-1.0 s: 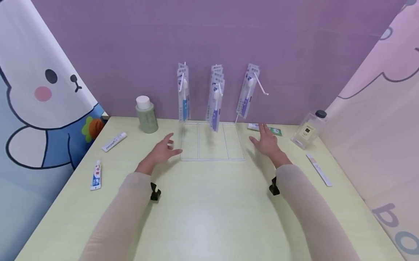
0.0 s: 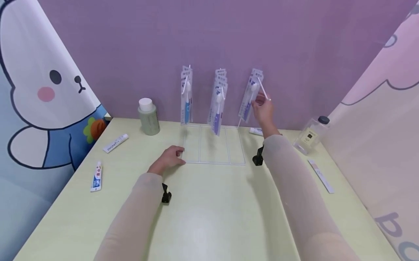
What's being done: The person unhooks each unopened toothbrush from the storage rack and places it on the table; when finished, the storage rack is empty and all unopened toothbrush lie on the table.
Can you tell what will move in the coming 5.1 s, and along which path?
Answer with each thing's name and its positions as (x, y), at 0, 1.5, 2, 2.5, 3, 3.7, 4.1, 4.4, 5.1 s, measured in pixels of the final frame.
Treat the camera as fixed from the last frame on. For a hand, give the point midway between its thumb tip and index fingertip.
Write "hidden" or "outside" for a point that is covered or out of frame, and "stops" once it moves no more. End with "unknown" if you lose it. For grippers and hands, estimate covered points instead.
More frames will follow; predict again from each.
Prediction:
packaged purple toothbrush: (250, 96) (265, 115) (261, 148) (257, 159) stops
right hand: (254, 97) (269, 109) (264, 138) (259, 149) (257, 152) (255, 115) (256, 98) (254, 95) (253, 92)

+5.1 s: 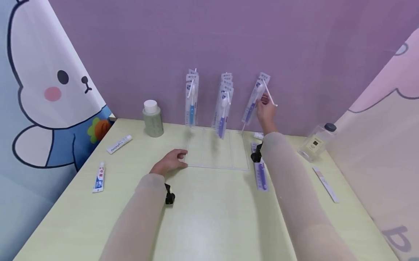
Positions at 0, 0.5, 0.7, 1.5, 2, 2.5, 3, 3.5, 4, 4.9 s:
packaged purple toothbrush: (256, 99) (269, 103) (276, 110) (275, 164) (273, 169) stops
packaged purple toothbrush: (225, 113) (225, 113) (225, 113) (225, 113) (225, 113) (225, 113) (225, 113) (224, 113) (223, 111) (246, 127)
right hand: (258, 97) (274, 99) (281, 104) (277, 152) (273, 158) (274, 155) (246, 129) (229, 109) (225, 106) (250, 118)

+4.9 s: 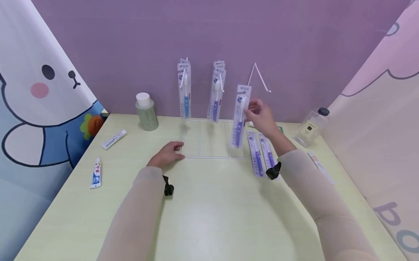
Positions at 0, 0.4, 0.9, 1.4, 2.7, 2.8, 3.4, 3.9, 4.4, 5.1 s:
packaged purple toothbrush: (240, 117) (245, 139) (241, 175) (242, 192) (242, 195) stops
packaged purple toothbrush: (217, 96) (217, 96) (217, 96) (217, 96) (217, 96) (217, 96) (217, 96) (217, 96) (221, 97) (231, 117)
right hand: (244, 107) (250, 124) (243, 156) (242, 172) (237, 151) (233, 140) (222, 93) (221, 87) (224, 86) (237, 103)

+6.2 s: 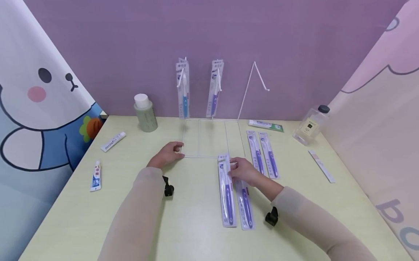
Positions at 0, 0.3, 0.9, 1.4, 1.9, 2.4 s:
right hand: (228, 168) (228, 172) (230, 166) (221, 109) (222, 85) (218, 86)

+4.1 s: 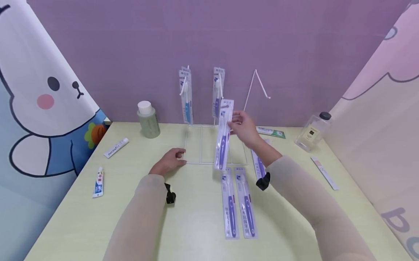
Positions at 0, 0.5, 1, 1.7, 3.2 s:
packaged purple toothbrush: (224, 135) (213, 180) (213, 198) stops
right hand: (228, 119) (216, 160) (214, 176) (216, 176) (218, 89)

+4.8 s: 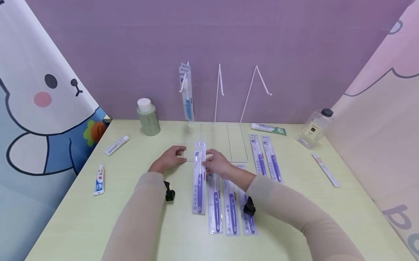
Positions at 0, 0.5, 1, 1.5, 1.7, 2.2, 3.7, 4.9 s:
packaged purple toothbrush: (200, 178) (196, 198) stops
packaged blue toothbrush: (187, 94) (187, 94) (187, 94) (187, 94) (187, 94) (187, 94) (188, 98) (182, 129)
left hand: (184, 154) (184, 154) (184, 154) (184, 154) (185, 154) (181, 139) (182, 93) (176, 117)
right hand: (202, 158) (199, 176) (212, 165) (242, 153) stops

